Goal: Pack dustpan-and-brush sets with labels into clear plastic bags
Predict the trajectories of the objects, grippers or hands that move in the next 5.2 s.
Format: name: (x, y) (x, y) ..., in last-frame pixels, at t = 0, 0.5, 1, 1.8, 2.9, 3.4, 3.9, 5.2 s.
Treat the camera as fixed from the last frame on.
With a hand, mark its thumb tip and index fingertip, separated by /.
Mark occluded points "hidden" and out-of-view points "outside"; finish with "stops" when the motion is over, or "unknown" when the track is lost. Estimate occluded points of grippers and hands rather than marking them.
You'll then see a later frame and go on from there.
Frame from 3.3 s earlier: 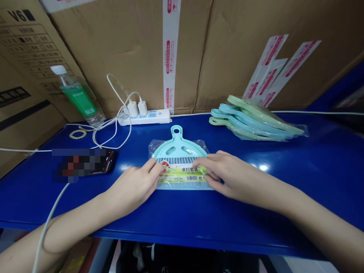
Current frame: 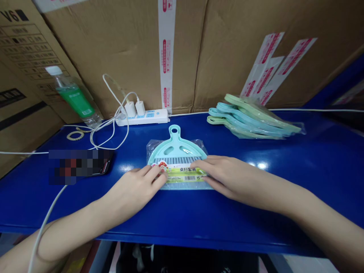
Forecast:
left hand: (150, 180)/(162, 178) (150, 180)/(162, 177) (150, 180)/(162, 176) (149, 180)/(162, 177) (156, 183)/(165, 178) (152, 181)/(169, 175) (145, 174)/(152, 176) (155, 168)/(147, 175)
right hand: (205, 175)/(192, 173) (204, 175)/(194, 175) (205, 174)/(195, 176) (205, 174)/(194, 175) (211, 176)/(184, 176) (206, 181)/(181, 180) (223, 172)/(206, 180) (204, 152)/(214, 156)

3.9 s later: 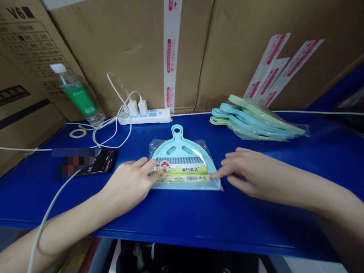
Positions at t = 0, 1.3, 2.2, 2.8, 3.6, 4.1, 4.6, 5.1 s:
light blue dustpan-and-brush set in a labeled clear bag: (180, 163) (180, 163) (180, 163) (180, 163) (180, 163) (171, 154) (166, 151) (160, 146)
stack of bagged green and blue dustpan sets: (258, 122) (258, 122) (258, 122) (258, 122) (258, 122) (255, 122) (252, 124) (236, 134)
left hand: (147, 173)/(154, 175) (157, 167)/(149, 173) (132, 165)/(135, 167) (131, 165)/(135, 167) (167, 190)/(169, 172) (160, 178)/(169, 167) (154, 173)/(164, 162) (145, 167)/(156, 156)
right hand: (225, 173)/(208, 180) (207, 152)/(216, 157) (211, 156)/(220, 161) (210, 156)/(218, 163) (236, 125)/(237, 130) (249, 100)/(245, 101) (244, 106)/(233, 107) (228, 119)/(217, 114)

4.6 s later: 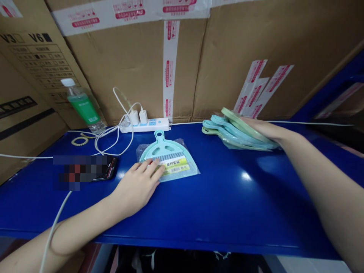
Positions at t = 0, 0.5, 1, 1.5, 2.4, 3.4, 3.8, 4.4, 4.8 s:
light blue dustpan-and-brush set in a labeled clear bag: (166, 159) (160, 154) (158, 153) (156, 156) (158, 151) (157, 144) (154, 144) (151, 143) (150, 143)
stack of bagged green and blue dustpan sets: (243, 133) (230, 142) (226, 156) (231, 169) (231, 169) (231, 167) (230, 168) (224, 167) (223, 167)
left hand: (155, 179)/(164, 168) (146, 174)/(157, 163) (143, 170)/(154, 161) (154, 173)/(155, 163) (158, 171)/(172, 162) (161, 170)/(167, 159) (161, 164)/(165, 157) (161, 163)/(164, 160) (161, 166)/(163, 155)
right hand: (235, 117)/(226, 118) (221, 129)/(212, 124) (217, 145)/(204, 136) (222, 155)/(209, 141) (223, 163)/(205, 138) (227, 169)/(207, 136) (222, 175)/(202, 140) (214, 174)/(201, 139) (213, 176)/(200, 139)

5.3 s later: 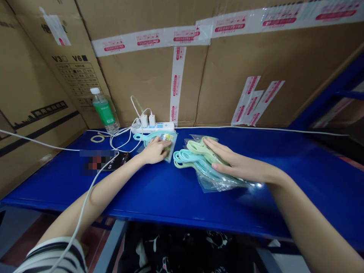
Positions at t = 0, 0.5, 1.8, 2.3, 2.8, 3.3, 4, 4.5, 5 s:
left hand: (167, 150)/(174, 145) (166, 150)/(172, 145) (166, 154)/(171, 154) (167, 156)/(169, 157) (167, 156)/(169, 157) (167, 156)/(169, 157) (167, 156)/(168, 157) (168, 156)/(169, 158) (164, 161)/(167, 160)
right hand: (207, 164)/(200, 140) (220, 149)/(203, 136) (224, 144)/(218, 144) (227, 146)/(219, 146) (233, 146)/(225, 150) (230, 148)/(229, 155) (228, 149)/(237, 158) (234, 150)/(237, 157) (234, 151)/(237, 158)

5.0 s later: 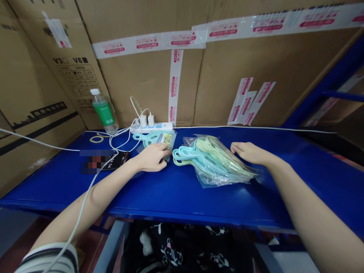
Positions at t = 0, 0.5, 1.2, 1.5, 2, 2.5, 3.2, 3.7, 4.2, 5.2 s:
left hand: (164, 159)/(167, 158) (166, 157)/(168, 159) (167, 156)/(165, 157) (169, 162)/(161, 167) (162, 148)/(170, 142) (162, 150)/(167, 151) (168, 148)/(172, 142) (168, 148)/(171, 142) (169, 144)/(164, 150) (161, 157)/(165, 152)

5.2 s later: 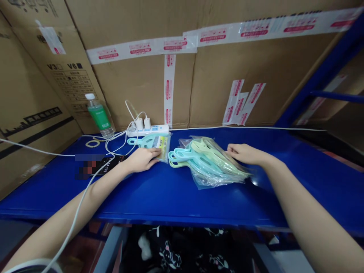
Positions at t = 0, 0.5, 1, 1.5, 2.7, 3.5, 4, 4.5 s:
left hand: (157, 160)/(162, 155) (157, 160)/(163, 149) (155, 155)/(164, 153) (160, 154)/(162, 157) (162, 153)/(169, 143) unknown

